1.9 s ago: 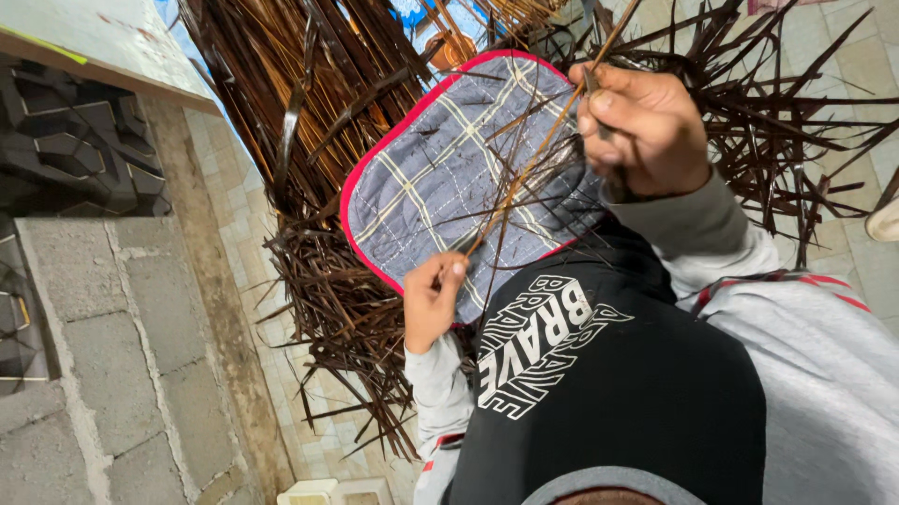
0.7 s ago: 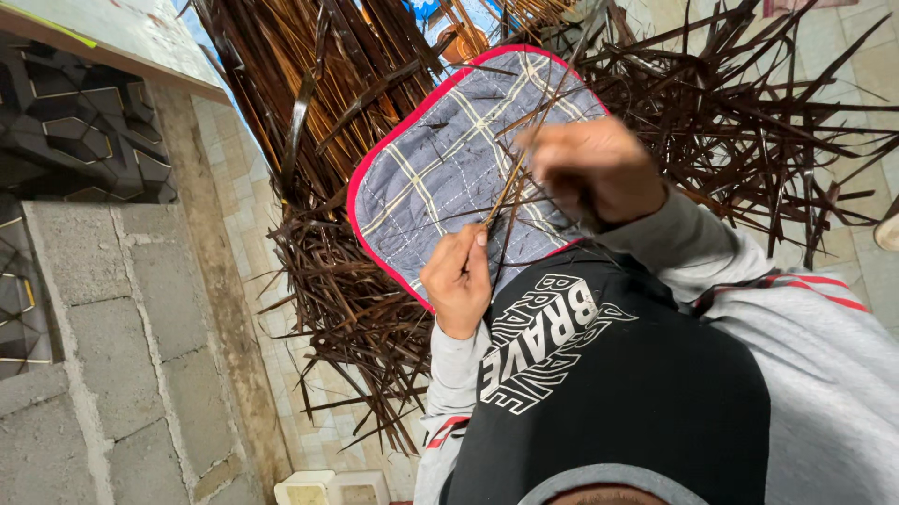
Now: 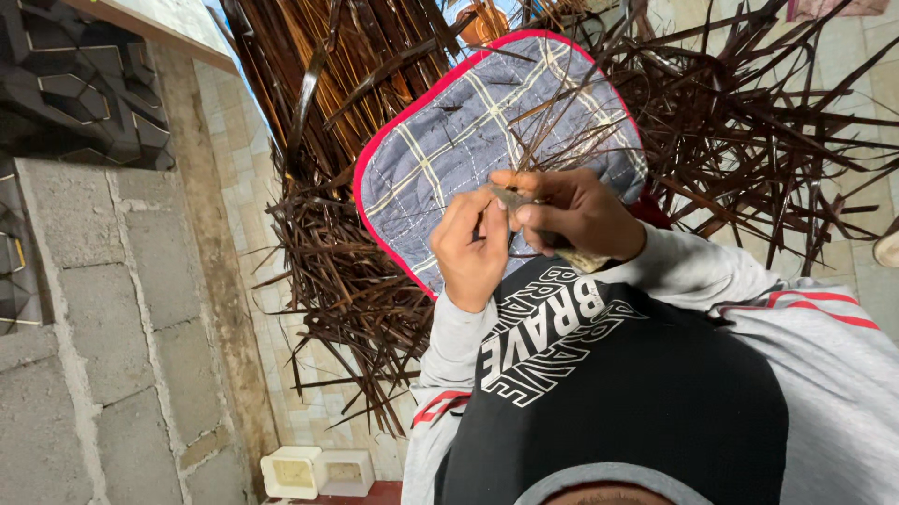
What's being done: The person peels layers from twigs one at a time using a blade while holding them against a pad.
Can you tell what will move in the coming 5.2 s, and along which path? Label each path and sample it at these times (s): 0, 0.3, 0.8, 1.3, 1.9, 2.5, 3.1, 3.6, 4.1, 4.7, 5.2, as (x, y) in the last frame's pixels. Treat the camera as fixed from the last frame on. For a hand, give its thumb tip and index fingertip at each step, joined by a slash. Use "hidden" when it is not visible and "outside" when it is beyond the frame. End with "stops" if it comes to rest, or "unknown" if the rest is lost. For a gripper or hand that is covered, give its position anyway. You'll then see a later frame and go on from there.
small knife: (541, 224) (549, 216) (573, 174) (568, 190) (551, 218) (611, 138) (596, 131) (668, 101) (586, 213) (608, 166) (573, 216)
thin golden twig: (537, 140) (543, 136) (541, 136) (538, 145) (540, 139) (540, 158) (538, 154) (512, 151) (529, 162) (533, 157) (516, 179)
left hand: (497, 197)/(500, 192) (495, 202)/(500, 192) (493, 211)/(498, 199) (483, 217)/(485, 206) (482, 222)/(481, 209) (474, 235)/(469, 223) (479, 234)/(474, 221) (458, 225)/(458, 214) (484, 217)/(488, 210) (474, 227)/(479, 220) (472, 220)/(477, 210)
right hand: (522, 217)/(500, 182) (535, 201)/(509, 167) (565, 158)/(541, 124) (555, 174)/(533, 146) (532, 204)/(504, 171) (605, 119)/(580, 85) (600, 104)/(581, 70) (679, 49)/outside (561, 179)/(540, 140) (595, 129)/(577, 87) (548, 190)/(523, 154)

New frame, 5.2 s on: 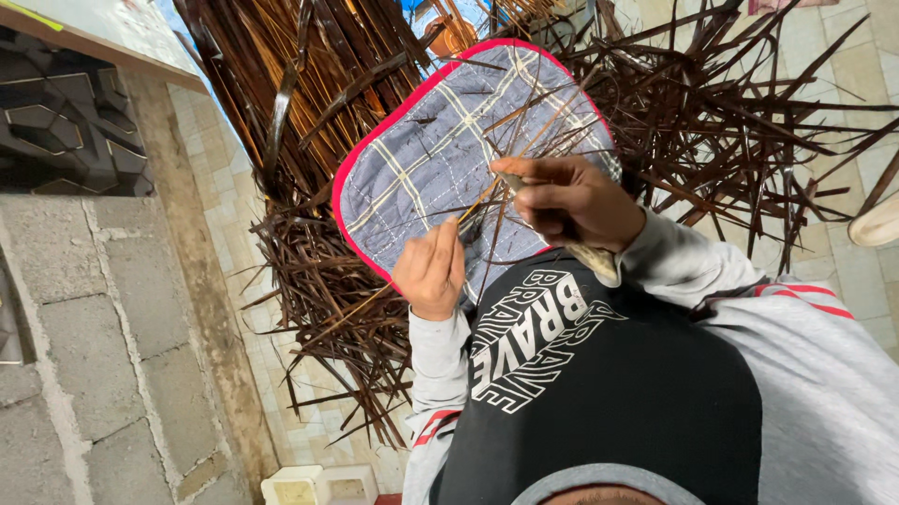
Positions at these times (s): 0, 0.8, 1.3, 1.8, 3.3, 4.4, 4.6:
small knife: (551, 222) (563, 209) (650, 134) (582, 200) (567, 204) (579, 183) (572, 197)
thin golden twig: (492, 188) (484, 199) (465, 206) (468, 216) (456, 223) (444, 226) (456, 227)
left hand: (451, 231)/(455, 221) (453, 239)/(447, 230) (420, 257)/(414, 247) (441, 241)/(443, 234) (424, 257)/(425, 247) (415, 253)/(415, 249) (433, 246)/(435, 238)
right hand: (524, 197)/(497, 163) (534, 185)/(507, 156) (666, 96)/(638, 106) (556, 174)/(542, 130) (546, 171)/(525, 139) (574, 157)/(557, 105) (554, 174)/(536, 134)

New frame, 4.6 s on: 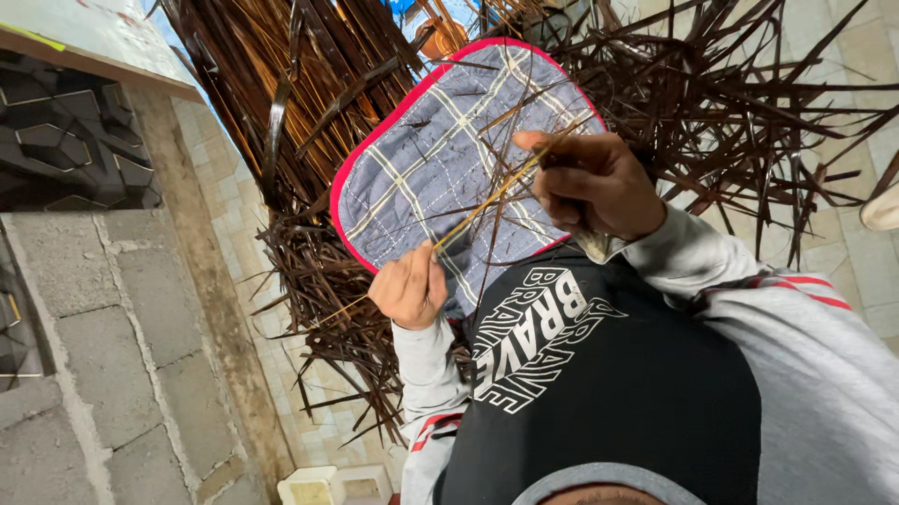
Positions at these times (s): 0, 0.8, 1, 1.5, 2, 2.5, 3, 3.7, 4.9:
small knife: (567, 199) (564, 208) (578, 203) (564, 207) (553, 208) (577, 190) (585, 184) (565, 209) (656, 100)
thin golden twig: (452, 233) (450, 229) (449, 232) (452, 231) (450, 227) (447, 237) (429, 229) (443, 234) (436, 217)
left hand: (431, 252)/(432, 244) (432, 250)/(433, 242) (423, 263)/(425, 253) (427, 256)/(430, 248) (432, 247)/(435, 240) (427, 260)/(430, 254) (411, 253)/(406, 246) (424, 251)/(425, 246) (397, 246)/(389, 246)
right hand: (548, 177)/(528, 138) (546, 173)/(528, 137) (562, 151)/(532, 127) (541, 171)/(523, 150) (531, 192)/(506, 146) (563, 147)/(536, 120) (578, 143)/(553, 124) (542, 170)/(522, 146) (627, 93)/(626, 53)

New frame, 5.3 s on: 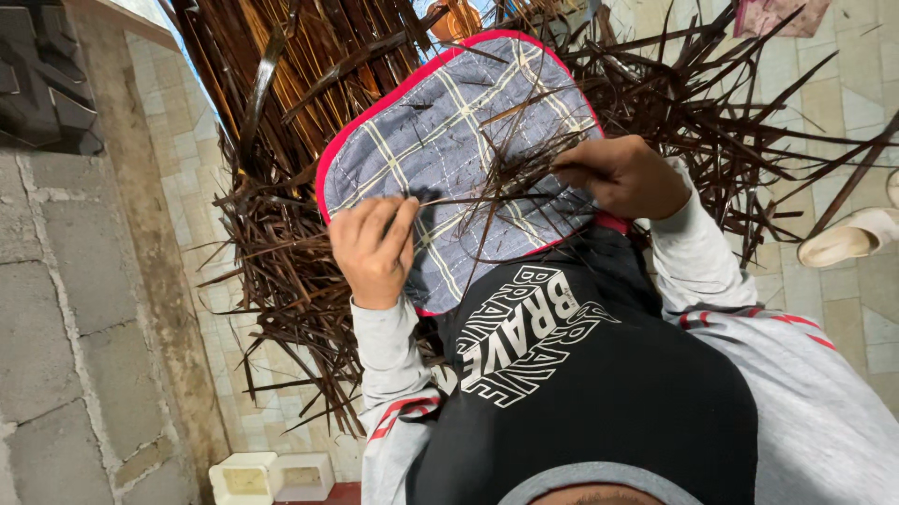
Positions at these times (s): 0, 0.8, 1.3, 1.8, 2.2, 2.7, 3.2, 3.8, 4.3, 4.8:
small knife: (590, 171) outside outside (627, 44) (549, 140) (486, 171) (556, 152) (573, 116) (588, 111) (602, 76)
thin golden twig: (485, 198) outside outside hidden hidden hidden hidden hidden hidden hidden
bunch of dark leaf shavings: (523, 171) (523, 171) (523, 171) (523, 171) (523, 171) (488, 198) (537, 166) hidden hidden hidden
left hand: (418, 211)/(410, 199) (494, 231)/(476, 198) (473, 244)/(461, 222) (467, 243)/(452, 221) (470, 250)/(457, 227) (486, 266)/(463, 231) (461, 262)/(447, 244) (458, 257)/(447, 239) stops
right hand: (562, 177)/(553, 163) outside/(562, 4) outside (632, 26)/outside (548, 146)/(533, 123) (510, 172)/(489, 171) (568, 182)/(586, 170) (604, 138)/(575, 123) (595, 125)/(594, 110) (605, 86)/(615, 85)

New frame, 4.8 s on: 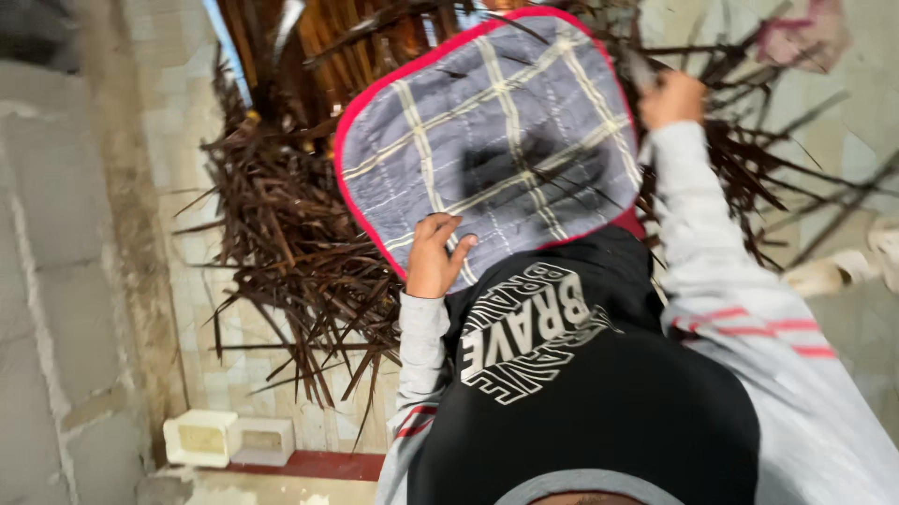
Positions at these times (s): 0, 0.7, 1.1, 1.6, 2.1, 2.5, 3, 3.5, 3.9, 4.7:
small knife: (643, 77) (639, 122) (632, 122) (638, 129) (626, 121) (562, 146) (548, 138) (544, 137) (553, 132) (566, 115)
twig with dark brown leaf: hidden hidden outside outside outside (445, 4) (467, 14) (487, 18) (521, 18) (661, 37)
left hand: (475, 237)/(462, 218) outside outside outside (414, 34)/(413, 7) (475, 113)/(479, 85) (493, 119)/(493, 99) (496, 121)/(485, 84) (504, 123)/(496, 83) (542, 153)/(555, 128)
right hand: (645, 87)/(655, 89) (627, 123)/(635, 104) (622, 128)/(622, 112) (627, 128)/(625, 113) (615, 132)/(636, 102) (553, 165)/(564, 134) (553, 152)/(553, 127) (549, 154)/(553, 125) (555, 150)/(560, 122) (562, 138)/(571, 124)

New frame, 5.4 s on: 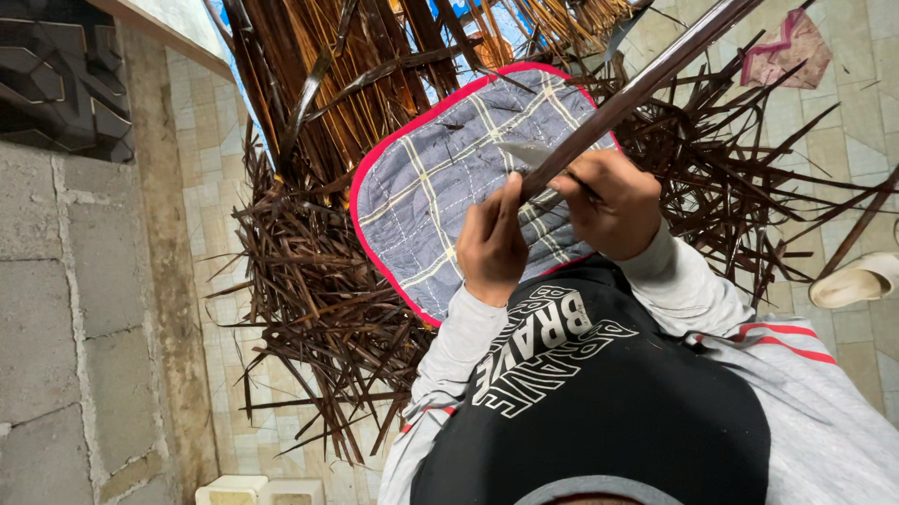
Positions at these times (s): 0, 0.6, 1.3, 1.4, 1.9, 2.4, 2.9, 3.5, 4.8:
small knife: (551, 164) (641, 96) (728, 87) (737, 90) (890, 73) (700, 120) (564, 154) (605, 150) hidden
twig with dark brown leaf: (632, 91) (633, 111) (617, 137) (618, 137) (554, 106) (471, 136) (542, 123) (555, 88) (391, 133)
left hand: (504, 201)/(519, 176) (472, 249)/(474, 228) (392, 294)/(391, 268) (374, 290)/(387, 274) (304, 306)/(286, 298) (402, 233)/(386, 210) (531, 178)/(523, 157) (543, 178)/(550, 166) (404, 157)/(409, 132)
right hand: (551, 182)/(560, 178) (639, 115)/(650, 110) (706, 89)/(729, 92) (718, 86)/(732, 87) (876, 47)/(847, 52) (846, 89)/(801, 140) (525, 182)/(542, 163) (555, 158)/(567, 163) (808, 84)/(811, 119)

